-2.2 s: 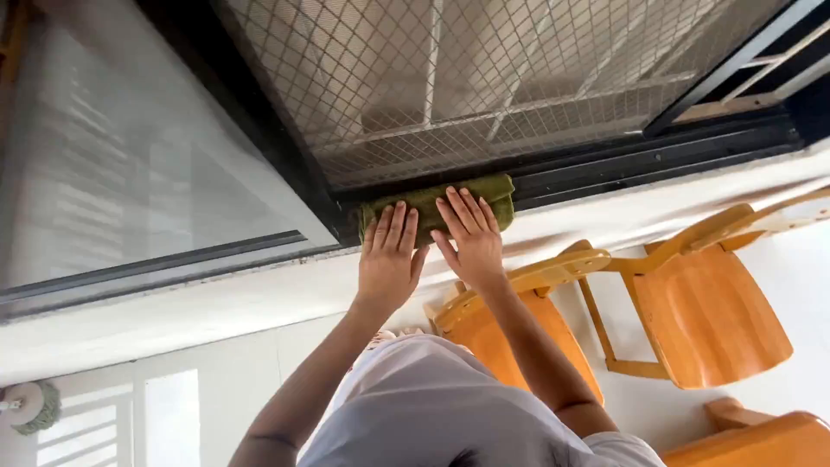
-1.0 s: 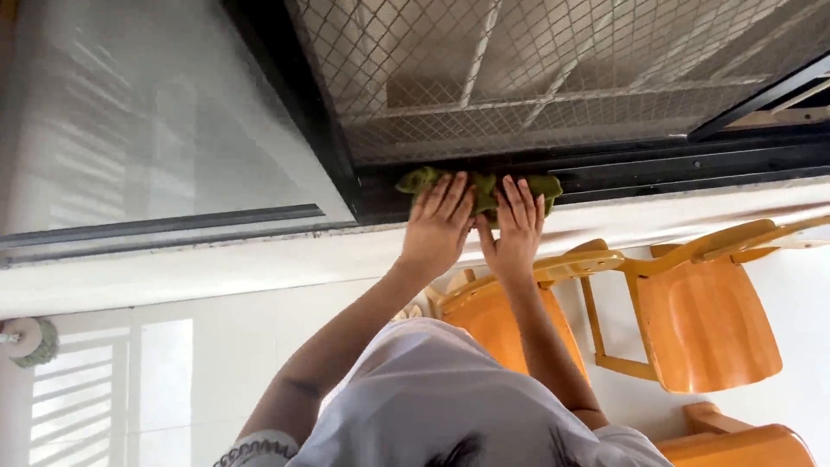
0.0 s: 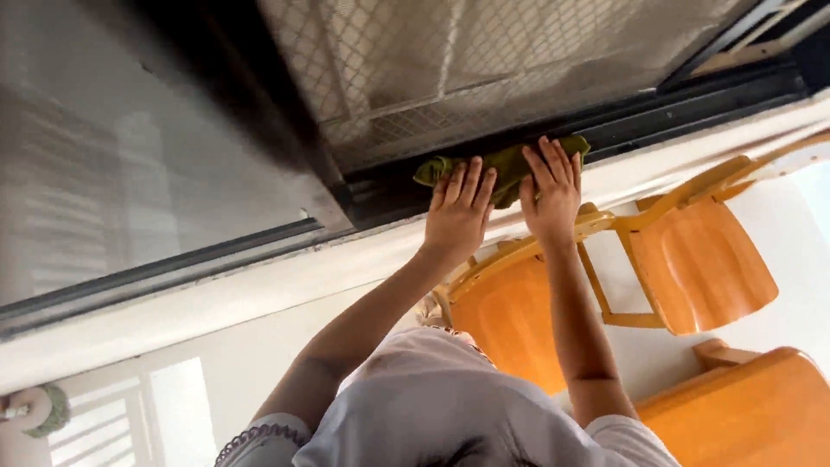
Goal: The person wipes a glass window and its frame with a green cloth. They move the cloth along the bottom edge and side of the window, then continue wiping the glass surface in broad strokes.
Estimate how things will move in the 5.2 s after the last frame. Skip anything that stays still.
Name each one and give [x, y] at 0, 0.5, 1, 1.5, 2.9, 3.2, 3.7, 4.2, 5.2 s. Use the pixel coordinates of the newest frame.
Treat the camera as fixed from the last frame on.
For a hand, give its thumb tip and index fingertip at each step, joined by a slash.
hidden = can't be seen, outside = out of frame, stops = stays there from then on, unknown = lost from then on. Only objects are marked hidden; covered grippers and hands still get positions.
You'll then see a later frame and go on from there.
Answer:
green cloth: [503, 170] [445, 177] [505, 157] [481, 161] [464, 179] [471, 174] [447, 180] [511, 159] [617, 124]
left hand: [491, 201]/[495, 169] [410, 192]/[421, 173] [482, 191]/[488, 162] [448, 183]/[462, 169] [434, 220]/[434, 214] [475, 204]/[471, 165] [444, 209]/[441, 170] [514, 214]/[510, 164] [592, 176]/[604, 142]
right hand: [527, 174]/[524, 148] [463, 169]/[461, 157] [528, 164]/[525, 140] [502, 172]/[496, 148] [535, 176]/[522, 180] [484, 182]/[479, 156] [452, 192]/[447, 160] [522, 165]/[548, 137] [605, 123]/[665, 99]

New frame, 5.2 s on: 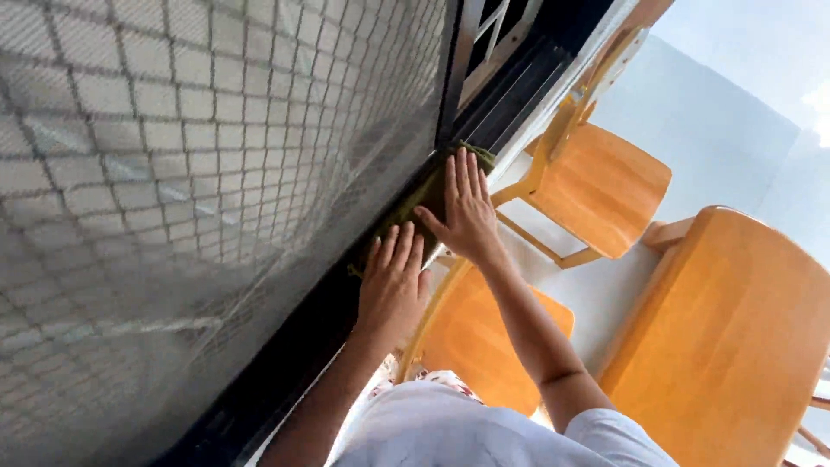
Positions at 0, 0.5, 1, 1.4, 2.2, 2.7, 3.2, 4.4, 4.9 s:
green cloth: [423, 210] [479, 134] [511, 90] [481, 134] [328, 335] [315, 376] outside outside outside
left hand: [429, 273]/[420, 235] [491, 202]/[479, 158] [524, 158]/[518, 110] [476, 197]/[481, 159] [316, 398]/[312, 362] [298, 424]/[302, 413] outside outside outside
right hand: [412, 213]/[451, 158] [477, 130]/[507, 84] [511, 82]/[540, 38] [483, 128]/[511, 83] [340, 348]/[352, 284] [359, 347]/[335, 356] outside outside outside

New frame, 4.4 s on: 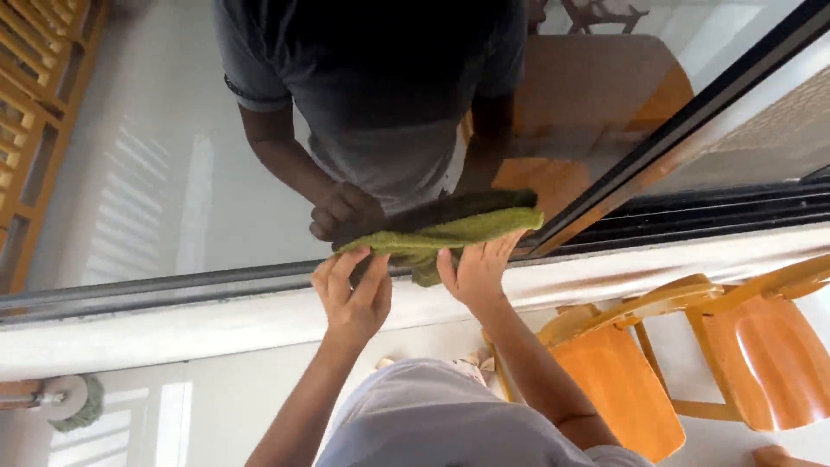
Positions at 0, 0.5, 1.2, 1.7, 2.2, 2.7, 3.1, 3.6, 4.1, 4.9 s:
green cloth: [434, 244] [447, 259] [432, 306] [438, 282] [424, 243] [470, 203] [456, 218] [475, 181] [438, 230] [432, 274]
left hand: [378, 261]/[388, 252] [367, 284]/[365, 277] [371, 307]/[375, 294] [359, 281]/[369, 277] [370, 262]/[360, 242] [448, 229]/[408, 202] [431, 238]/[402, 217] [440, 213]/[401, 178] [402, 251]/[385, 236] [346, 270]/[355, 264]
right hand: [445, 253]/[476, 228] [484, 233]/[516, 227] [488, 287]/[484, 300] [505, 259]/[498, 236] [471, 234]/[477, 252] [471, 213]/[556, 167] [460, 230]/[532, 191] [473, 201]/[571, 141] [458, 243]/[501, 205] [465, 246]/[514, 194]

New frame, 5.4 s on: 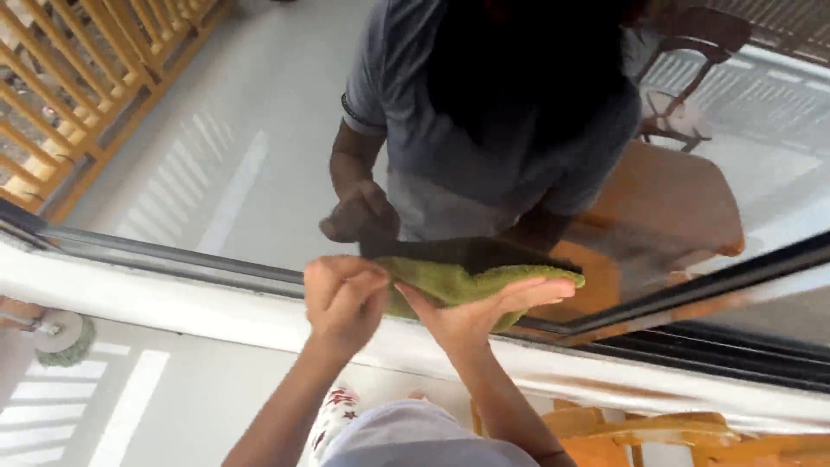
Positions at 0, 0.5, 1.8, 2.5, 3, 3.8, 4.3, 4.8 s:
green cloth: [460, 287] [301, 259] [432, 260] [591, 201] [486, 292] [505, 281] [536, 263] [475, 259]
left hand: [375, 267]/[388, 278] [58, 363]/[118, 387] [381, 310]/[403, 303] [533, 247]/[522, 187] [466, 302]/[463, 289] [484, 298]/[480, 272] [506, 275]/[505, 244] [442, 275]/[445, 243]
right hand: [405, 275]/[546, 277] [258, 275]/[364, 241] [432, 244]/[529, 233] [606, 233]/[808, 189] [500, 303]/[554, 286] [506, 295]/[596, 286] [529, 281]/[648, 262] [466, 279]/[575, 253]

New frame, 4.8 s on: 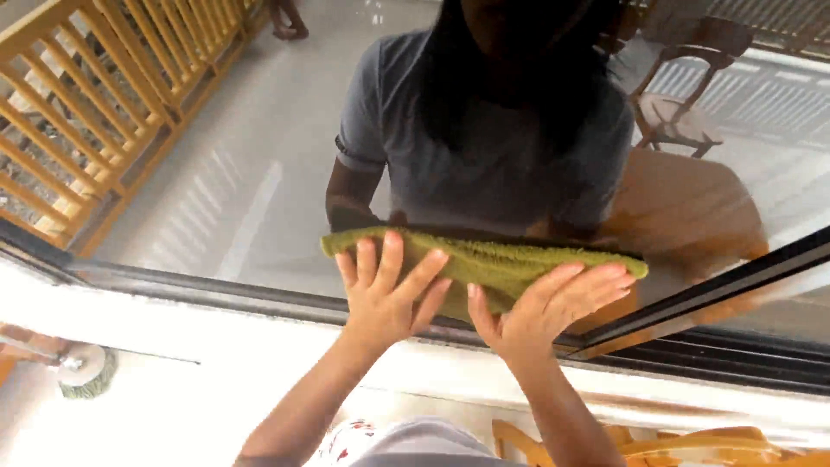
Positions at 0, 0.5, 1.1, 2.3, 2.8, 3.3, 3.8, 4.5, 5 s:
green cloth: [477, 269] [357, 277] [237, 260] [145, 252] [167, 282] [184, 278] [311, 287] [374, 311] [522, 350]
left hand: [446, 287]/[447, 254] [342, 294]/[330, 265] [233, 280]/[203, 247] [137, 272]/[71, 235] [109, 277]/[120, 280] [121, 263]/[124, 274] [343, 294]/[287, 255] [363, 324]/[338, 290] [510, 380]/[509, 345]
right hand: [469, 289]/[575, 258] [350, 288]/[428, 266] [238, 282]/[293, 258] [174, 282]/[200, 240] [253, 295]/[238, 286] [288, 280]/[280, 288] [401, 311]/[409, 324] [385, 348]/[435, 315] [524, 369]/[560, 342]

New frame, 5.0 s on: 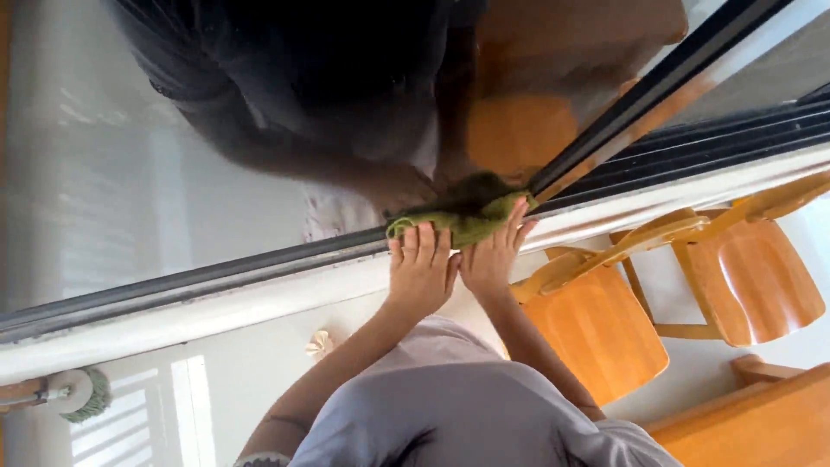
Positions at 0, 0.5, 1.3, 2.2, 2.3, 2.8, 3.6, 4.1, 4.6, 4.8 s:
green cloth: [460, 224] [342, 252] [339, 256] [6, 325] outside outside [254, 272] [359, 243] [388, 223] [388, 212]
left hand: [457, 256]/[445, 225] [331, 274]/[313, 261] [301, 270]/[296, 266] outside outside outside [207, 296]/[198, 283] [320, 264]/[316, 254] [344, 234]/[343, 227] [371, 239]/[345, 215]
right hand: [468, 241]/[494, 203] [382, 272]/[389, 239] [374, 268]/[388, 241] [83, 354]/[77, 317] [68, 356]/[61, 319] [73, 330]/[46, 320] [301, 272]/[314, 256] [385, 246]/[407, 234] [457, 212]/[444, 220] [413, 226]/[424, 195]

